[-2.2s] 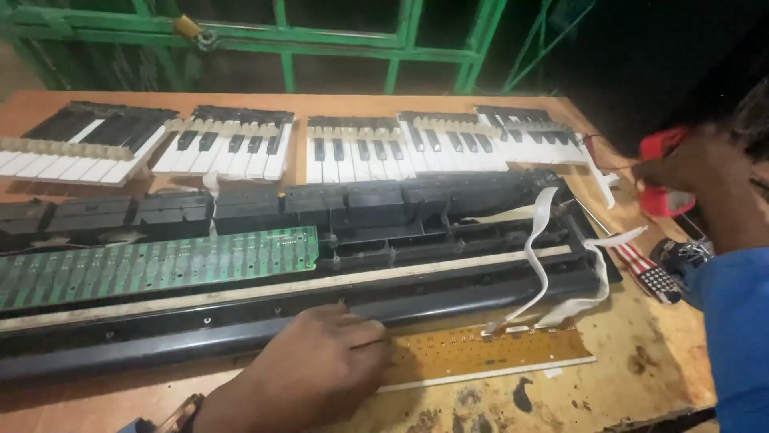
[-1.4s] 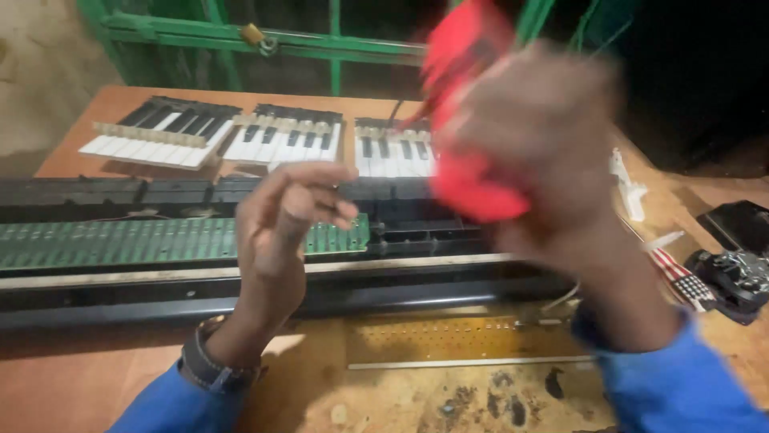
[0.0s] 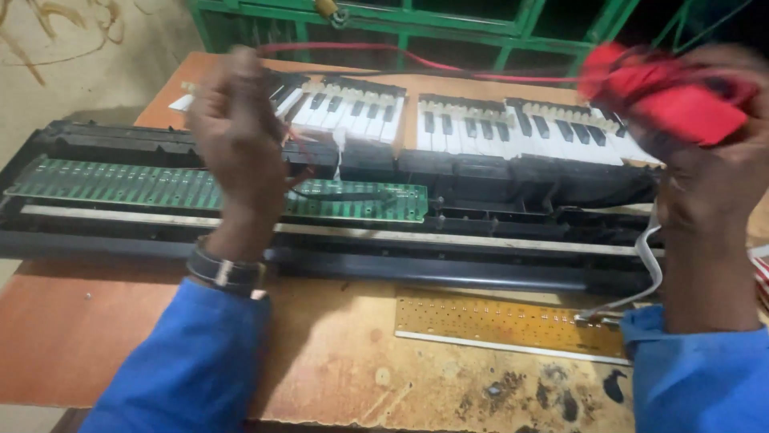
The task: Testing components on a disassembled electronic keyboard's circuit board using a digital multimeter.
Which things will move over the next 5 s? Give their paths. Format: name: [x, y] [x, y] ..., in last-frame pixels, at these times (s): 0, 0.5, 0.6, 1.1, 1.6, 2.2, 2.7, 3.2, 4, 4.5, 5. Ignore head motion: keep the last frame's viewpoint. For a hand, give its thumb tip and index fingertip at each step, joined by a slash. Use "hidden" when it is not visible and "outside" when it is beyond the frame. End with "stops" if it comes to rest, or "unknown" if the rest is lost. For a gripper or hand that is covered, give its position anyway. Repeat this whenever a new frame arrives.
red digital multimeter: [667, 96] [695, 68] [686, 74] [496, 178] [559, 150] [458, 145] [449, 142] [458, 176] [445, 172] [459, 182] [457, 174]
red test probe with lead: [298, 178] [245, 161] [245, 158] [255, 149] stops
black test probe with lead: [354, 196] [261, 209] [246, 214] [228, 215] stops
left hand: [249, 60]/[270, 111] [63, 60]/[110, 98] [98, 59]/[117, 94] [435, 185]/[406, 100] [406, 160]/[408, 156] [432, 170]/[442, 127] [410, 150]/[431, 117] [423, 165]/[453, 152] [449, 200]/[411, 120] [466, 227]/[413, 116] [470, 235]/[412, 113]
right hand: [640, 128]/[701, 82] [737, 107]/[744, 74] [672, 106]/[737, 64] [521, 204]/[541, 165] [564, 185]/[599, 134] [475, 195]/[514, 154] [468, 202]/[462, 179] [457, 227]/[468, 173] [461, 207]/[478, 184] [454, 214]/[471, 189] [458, 201]/[461, 179]

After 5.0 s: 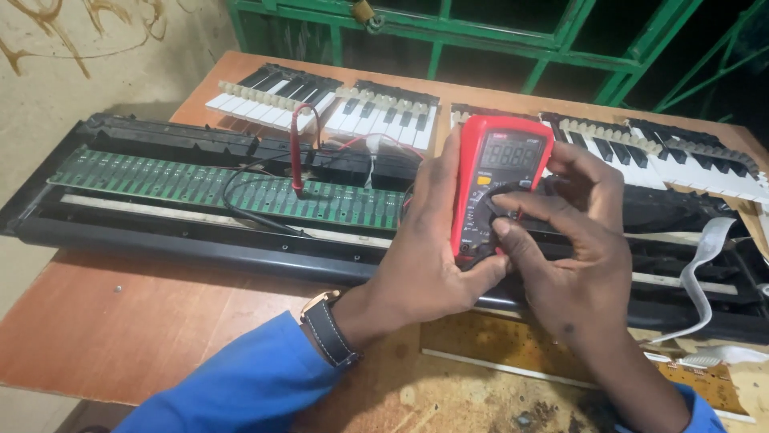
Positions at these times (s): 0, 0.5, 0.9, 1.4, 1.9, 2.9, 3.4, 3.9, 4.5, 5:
red digital multimeter: [501, 192] [499, 193] [498, 193] [499, 194] [481, 202] [300, 88] [294, 81] [299, 93] [427, 178] [431, 164]
red test probe with lead: [296, 156] [296, 156] [296, 156] [296, 156] [296, 156] hidden hidden hidden [619, 265] [670, 245]
black test probe with lead: [267, 223] [267, 223] [267, 223] [267, 223] [267, 223] hidden hidden hidden [483, 405] [465, 383]
left hand: [512, 257]/[458, 127] [517, 260]/[456, 126] [518, 262]/[454, 128] [502, 232]/[473, 132] [456, 185]/[468, 147] [262, 84]/[335, 71] [259, 95]/[337, 56] [288, 89]/[335, 64] [413, 172]/[480, 150] [468, 175]/[441, 118]
right hand: [500, 221]/[504, 197] [504, 223]/[495, 203] [502, 227]/[493, 206] [497, 231]/[495, 214] [521, 244]/[530, 219] [341, 121]/[337, 111] [405, 37]/[389, 48] unknown

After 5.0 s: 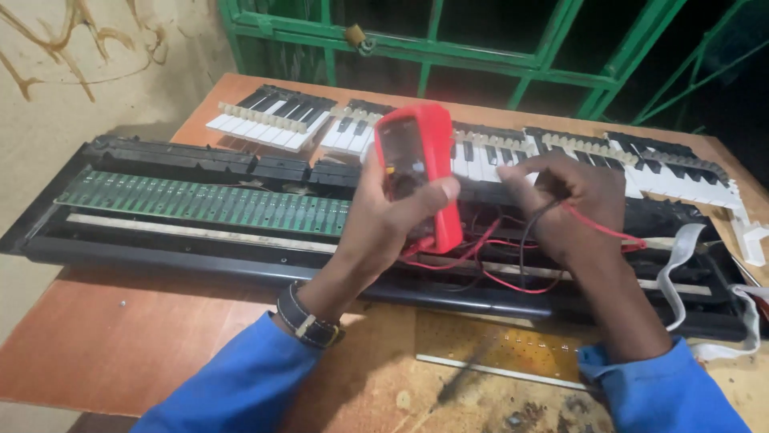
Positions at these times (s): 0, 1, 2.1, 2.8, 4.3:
red digital multimeter: [419, 178] [521, 17] [528, 186] [534, 191] [550, 197]
red test probe with lead: [632, 247] [650, 338] [671, 269] [664, 273] [726, 337]
left hand: [452, 187]/[428, 135] [560, 11]/outside [549, 193]/[495, 143] [533, 224]/[518, 153] [635, 234]/[639, 219]
right hand: [495, 178]/[514, 173] [638, 274]/[559, 276] [626, 126]/[551, 169] [586, 131]/[558, 149] outside/[691, 70]

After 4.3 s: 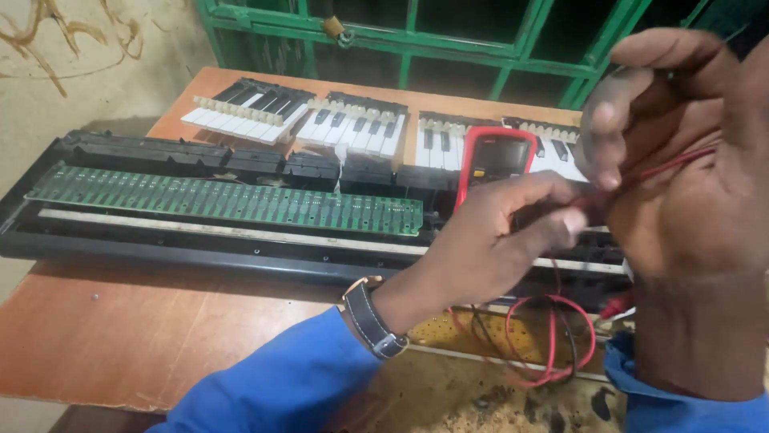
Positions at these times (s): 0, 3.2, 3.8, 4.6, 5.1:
red test probe with lead: [618, 306] [620, 296] [509, 320] [456, 198] [586, 256]
black test probe with lead: hidden [563, 277] [481, 312] [263, 234] [43, 162]
left hand: [581, 217]/[591, 203] [433, 249]/[445, 216] [512, 365]/[508, 349] [266, 249]/[289, 223] [81, 161]/[105, 149]
right hand: [760, 61]/[629, 53] [735, 126]/[693, 154] [614, 168]/[497, 266] [420, 214]/[420, 212] [519, 226]/[510, 247]

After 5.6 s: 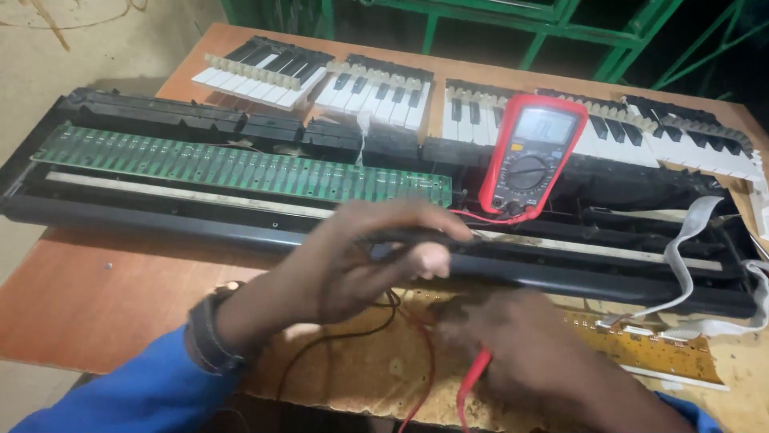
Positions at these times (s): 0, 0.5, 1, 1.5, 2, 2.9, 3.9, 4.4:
red test probe with lead: [475, 373] [567, 369] [544, 322] [551, 344] [519, 319] [531, 297] [522, 295] [519, 295]
black test probe with lead: [415, 237] [406, 315] [416, 325] [404, 325] [405, 340] stops
left hand: [441, 256]/[466, 244] [441, 323]/[433, 310] [415, 330]/[432, 314] [424, 334]/[426, 331] [422, 351]/[423, 342] [420, 346]/[429, 339] [426, 337]/[437, 330] [427, 345]/[423, 342]
right hand: [448, 342]/[454, 340] [507, 346]/[488, 364] [506, 291]/[490, 306] [505, 324]/[488, 329] [470, 324]/[473, 311] [489, 299]/[489, 307] [480, 302]/[484, 315] [476, 302]/[482, 317]

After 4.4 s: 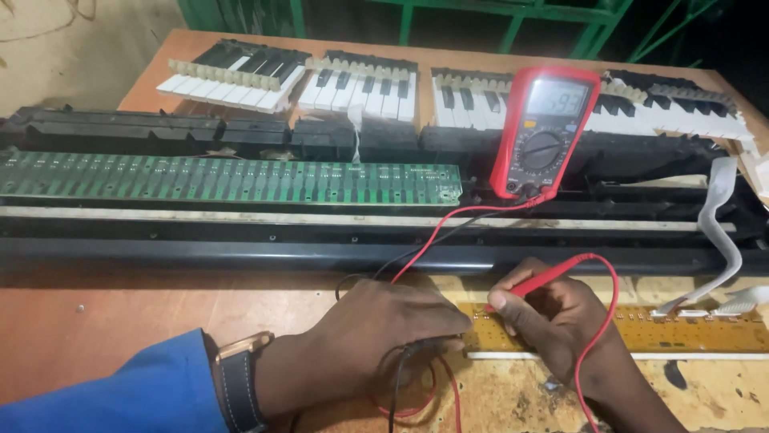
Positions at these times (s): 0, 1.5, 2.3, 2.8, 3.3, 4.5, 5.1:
black test probe with lead: [429, 344] [435, 348] [434, 340] [440, 347] [448, 380] [451, 371] [451, 359]
left hand: [457, 350]/[451, 346] [462, 350]/[471, 335] [461, 349]/[472, 334] [470, 349]/[458, 344] [466, 362]/[462, 350] [484, 349]/[468, 340] [478, 351]/[476, 335]
right hand: [494, 295]/[502, 310] [499, 286]/[502, 301] [492, 292]/[503, 310] [490, 292]/[506, 309] [490, 299]/[507, 309] [510, 292]/[504, 311] [506, 295]/[505, 311]

